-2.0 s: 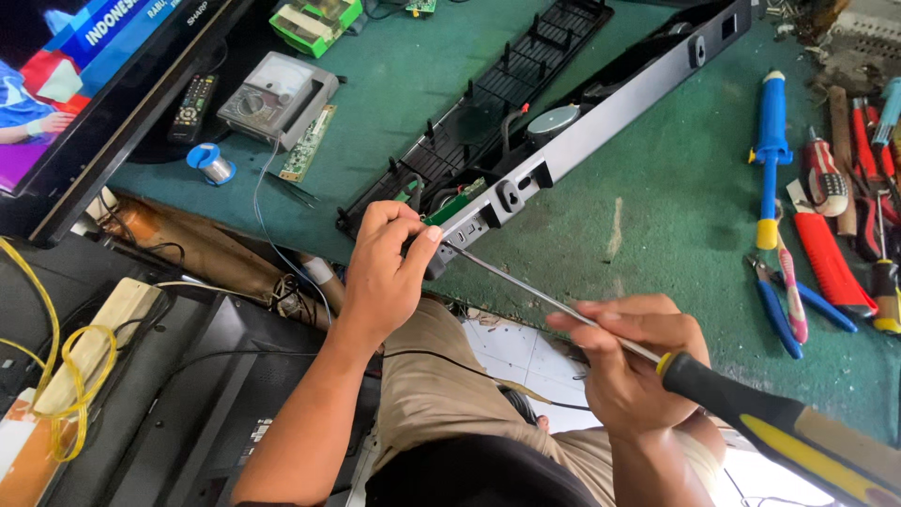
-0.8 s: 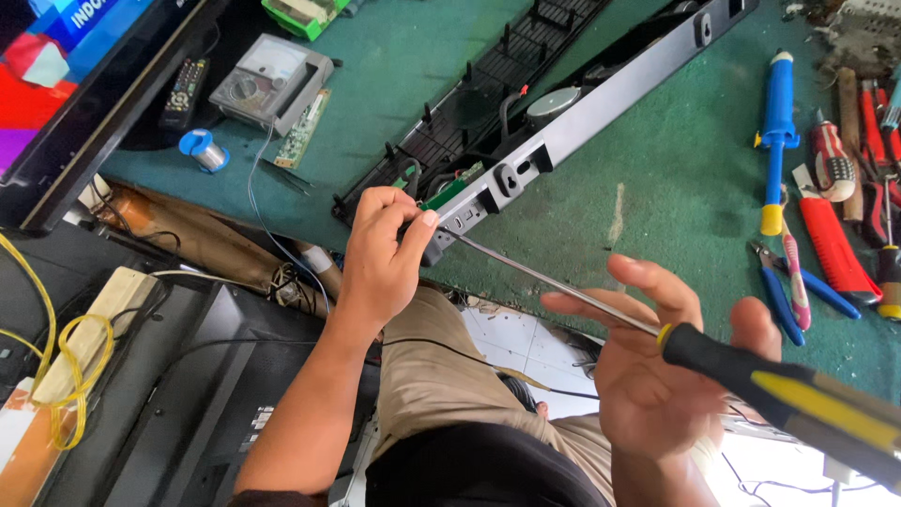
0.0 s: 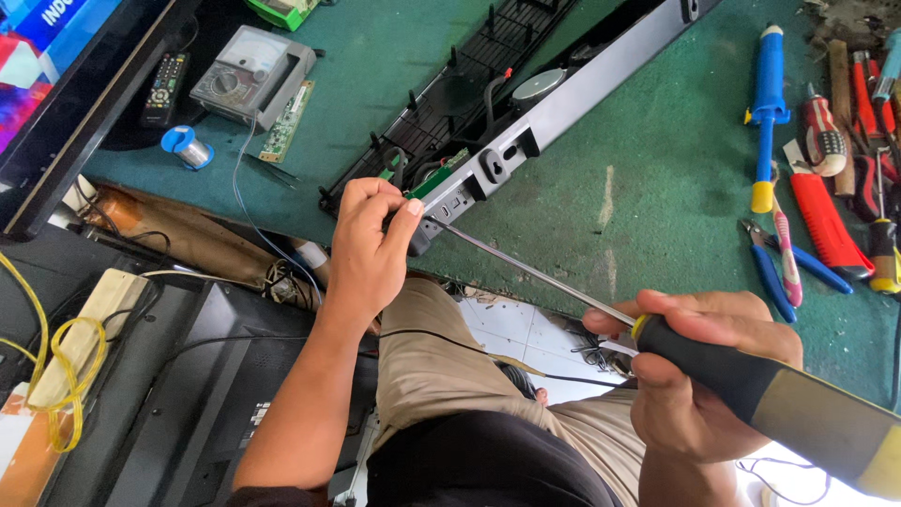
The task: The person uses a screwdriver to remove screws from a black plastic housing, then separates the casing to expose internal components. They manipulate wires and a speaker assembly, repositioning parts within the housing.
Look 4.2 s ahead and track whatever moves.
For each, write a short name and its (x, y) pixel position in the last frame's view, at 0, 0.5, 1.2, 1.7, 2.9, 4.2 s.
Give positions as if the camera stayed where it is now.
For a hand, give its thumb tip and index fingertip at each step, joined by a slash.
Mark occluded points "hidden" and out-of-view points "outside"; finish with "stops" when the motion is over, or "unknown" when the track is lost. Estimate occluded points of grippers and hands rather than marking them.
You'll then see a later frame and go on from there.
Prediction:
long screwdriver with black and yellow handle: (653, 334) (812, 388) (890, 426) (884, 434) (791, 407) (740, 404)
black plastic speaker housing: (570, 85) (573, 95) (577, 112) (577, 112) (577, 112) (570, 104)
left hand: (413, 205)/(412, 217) (436, 233)/(425, 231) (601, 240)/(603, 229) (591, 224)/(598, 228) (558, 237)/(563, 236) (469, 213)/(455, 201)
right hand: (650, 355)/(685, 322) (846, 430)/(866, 389) outside outside (769, 384)/(782, 388) (698, 373)/(718, 379)

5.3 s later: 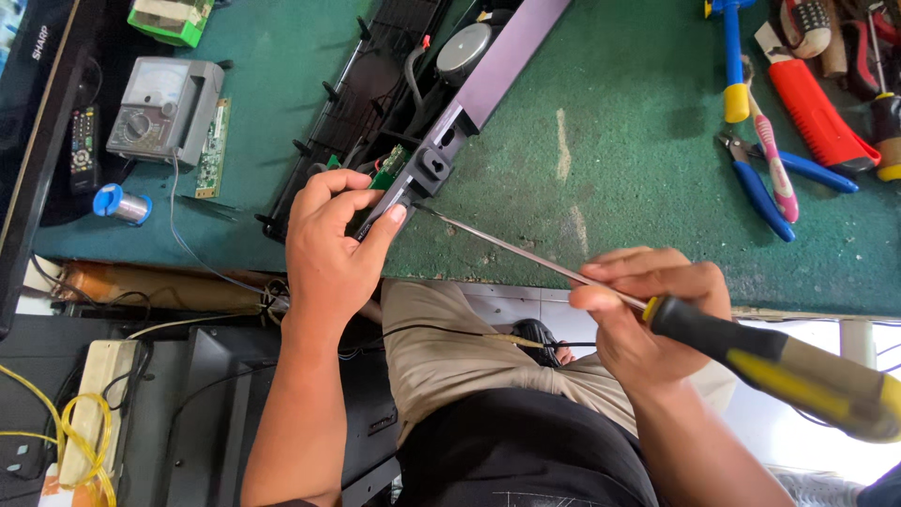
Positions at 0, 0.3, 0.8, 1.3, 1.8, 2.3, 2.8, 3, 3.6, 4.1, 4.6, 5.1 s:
long screwdriver with black and yellow handle: (664, 315) (659, 314) (650, 309) (641, 318) (652, 300) (639, 313) (639, 314) (636, 318) (773, 371) (699, 235) (674, 171) (655, 160)
left hand: (396, 210)/(380, 198) (392, 208)/(378, 198) (392, 207)/(378, 197) (393, 208)/(377, 199) (390, 205)/(375, 196) (391, 206)/(376, 197) (393, 207)/(379, 196) (395, 207)/(380, 196) (403, 220)/(382, 208) (415, 237)/(391, 230) (428, 262)/(392, 240) (294, 239)/(262, 215)
right hand: (572, 295)/(634, 291) (584, 295)/(596, 285) (576, 287)/(584, 271) (568, 289)/(573, 274) (672, 343)/(686, 257) (647, 349)/(683, 301) (629, 350)/(668, 312) (625, 355)/(666, 314) (766, 398)/(824, 375) (681, 262)/(672, 257) (707, 207)/(641, 191) (576, 212)/(577, 184)

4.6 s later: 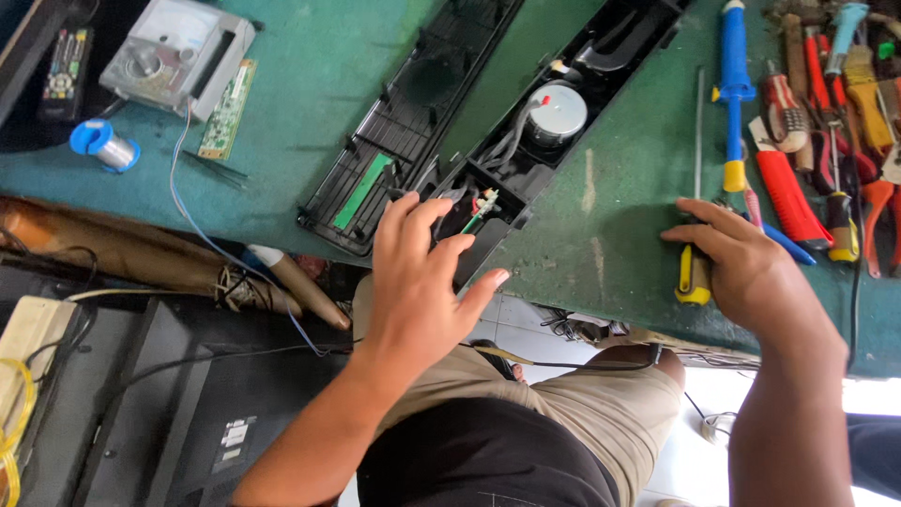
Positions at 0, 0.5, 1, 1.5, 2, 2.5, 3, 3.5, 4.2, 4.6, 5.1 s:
black plastic speaker housing: (566, 101) (566, 101) (566, 101) (568, 103) (586, 120) (570, 138) (569, 152) (571, 152) (571, 152) (578, 133) (583, 129)
black ribbed plastic cover panel: (432, 87) (432, 87) (434, 79) (433, 81) (442, 111) (468, 138) (466, 147) (468, 144) (493, 118) stops
left hand: (500, 267)/(464, 240) (337, 222)/(304, 191) (326, 209)/(307, 171) (329, 222)/(307, 171) (359, 271)/(329, 212) (409, 308)/(397, 241) (410, 297)/(389, 230) (417, 297)/(392, 235) (431, 268)/(413, 242) (537, 302)/(537, 258) (542, 316)/(525, 266)
right hand: (721, 260)/(669, 237) (628, 245)/(629, 221) (552, 158)/(588, 146) (555, 179)/(586, 149) (588, 197)/(609, 156) (598, 187)/(585, 137) (602, 179)/(594, 135) (614, 239)/(626, 195) (580, 366)/(561, 331) (566, 354)/(554, 321) (563, 357)/(554, 331)

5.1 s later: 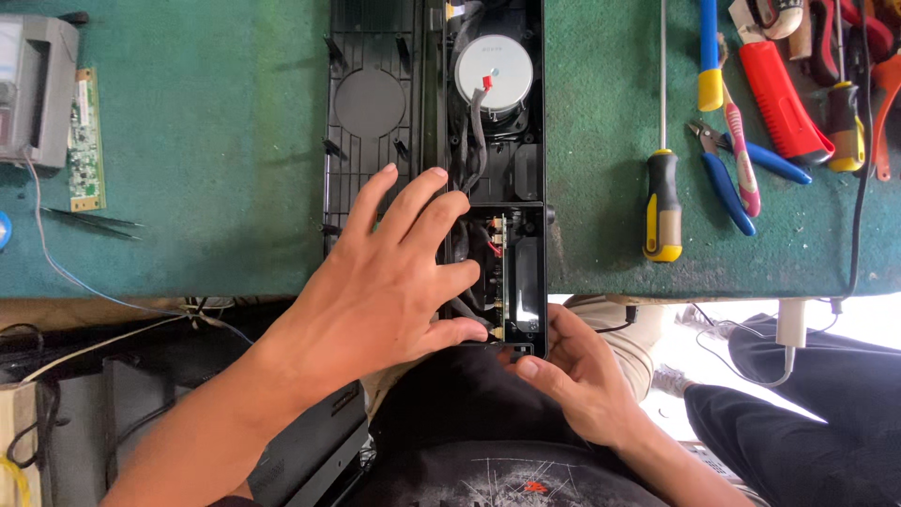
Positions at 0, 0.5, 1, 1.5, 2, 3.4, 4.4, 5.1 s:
black plastic speaker housing: (494, 82) (493, 79) (489, 66) (491, 52) (500, 49) (480, 49) (476, 236) (476, 236)
black ribbed plastic cover panel: (370, 101) (370, 101) (370, 101) (373, 93) (374, 84) (304, 85) outside outside
left hand: (483, 334)/(453, 280) (495, 337)/(497, 269) (406, 179)/(400, 113) (315, 96)/(296, 36) (324, 75)/(302, 51) (247, 59)/(243, 28) outside outside
right hand: (519, 362)/(512, 322) (518, 361)/(513, 321) (523, 368)/(509, 314) (516, 353)/(510, 324) (531, 345)/(531, 318) outside outside outside

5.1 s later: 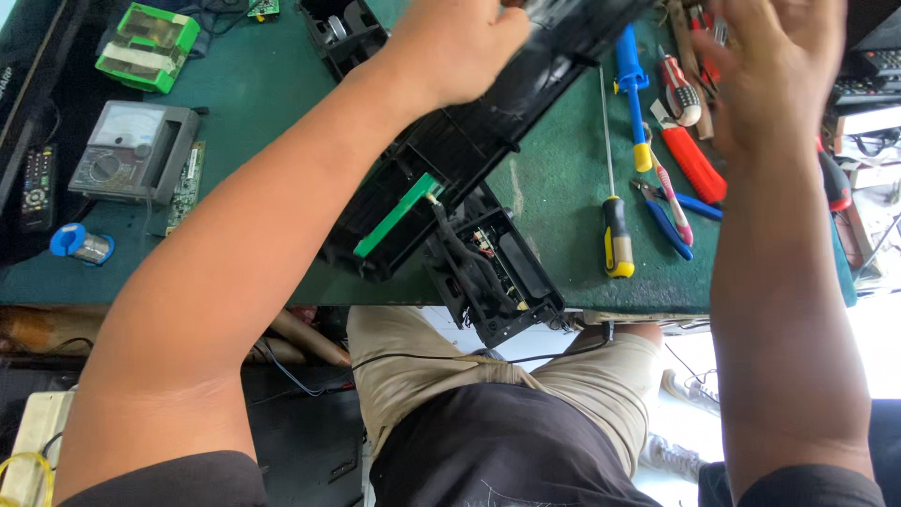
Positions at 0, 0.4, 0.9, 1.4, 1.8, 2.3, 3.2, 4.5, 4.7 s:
black plastic speaker housing: (472, 239) (472, 239) (472, 239) (472, 239) (472, 239) (472, 239) (472, 239) (472, 239) (427, 145)
black ribbed plastic cover panel: (521, 77) (549, 70) (520, 85) (551, 102) (570, 152) (530, 131) (535, 134) (511, 141) (511, 141)
left hand: (508, 17)/(484, 27) (536, 14)/(500, 28) (525, 17)/(489, 37) outside/(498, 28) (518, 32)/(477, 24) (472, 60)/(453, 16) (515, 59)/(501, 56) unknown
right hand: outside (779, 47)/(804, 20) (583, 271)/(598, 217) (558, 289)/(570, 267) (663, 283)/(665, 277) (666, 288)/(648, 284) (622, 308)/(626, 283) (605, 318)/(636, 278) (573, 321)/(593, 277)

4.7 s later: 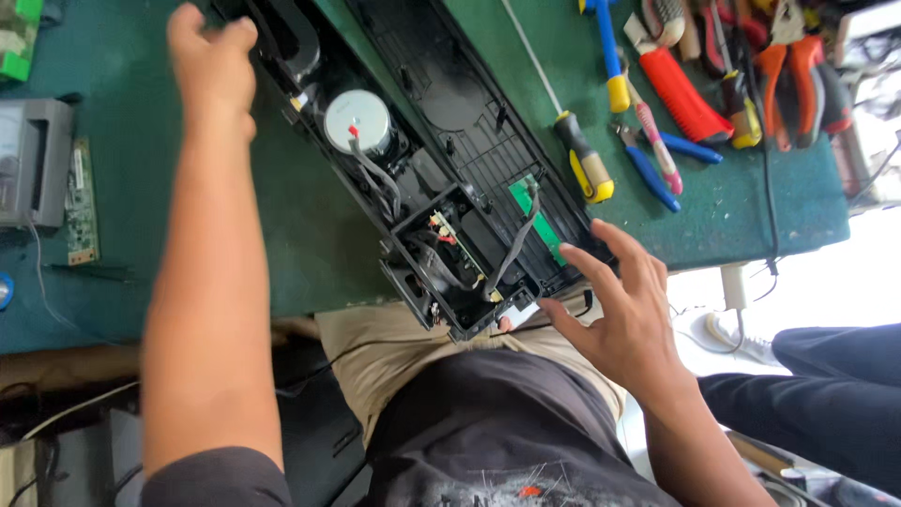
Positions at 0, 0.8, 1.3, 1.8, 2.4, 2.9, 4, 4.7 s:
long screwdriver with black and yellow handle: (565, 121) (565, 121) (565, 121) (565, 121) (565, 121) (565, 121) (651, 71) (736, 93)
black plastic speaker housing: (349, 110) (319, 131) (309, 168) (308, 171) (307, 173) (307, 140) (314, 140) (316, 139)
black ribbed plastic cover panel: (450, 99) (387, 80) (434, 84) (438, 82) (429, 79) (406, 23) stops
left hand: (241, 15)/(194, 4) (250, 54)/(201, 14) (204, 137)/(130, 102) (187, 146)/(144, 127) (395, 260)/(376, 254) (416, 222)/(393, 208) (422, 222)/(403, 210) (421, 225)/(386, 208)
right hand: (547, 298)/(565, 250) (573, 274)/(563, 214) (567, 262)/(577, 203) (565, 260)/(578, 215) (566, 258)/(590, 208) (576, 188)/(590, 125) (668, 132)/(664, 60) (621, 179)/(606, 161)

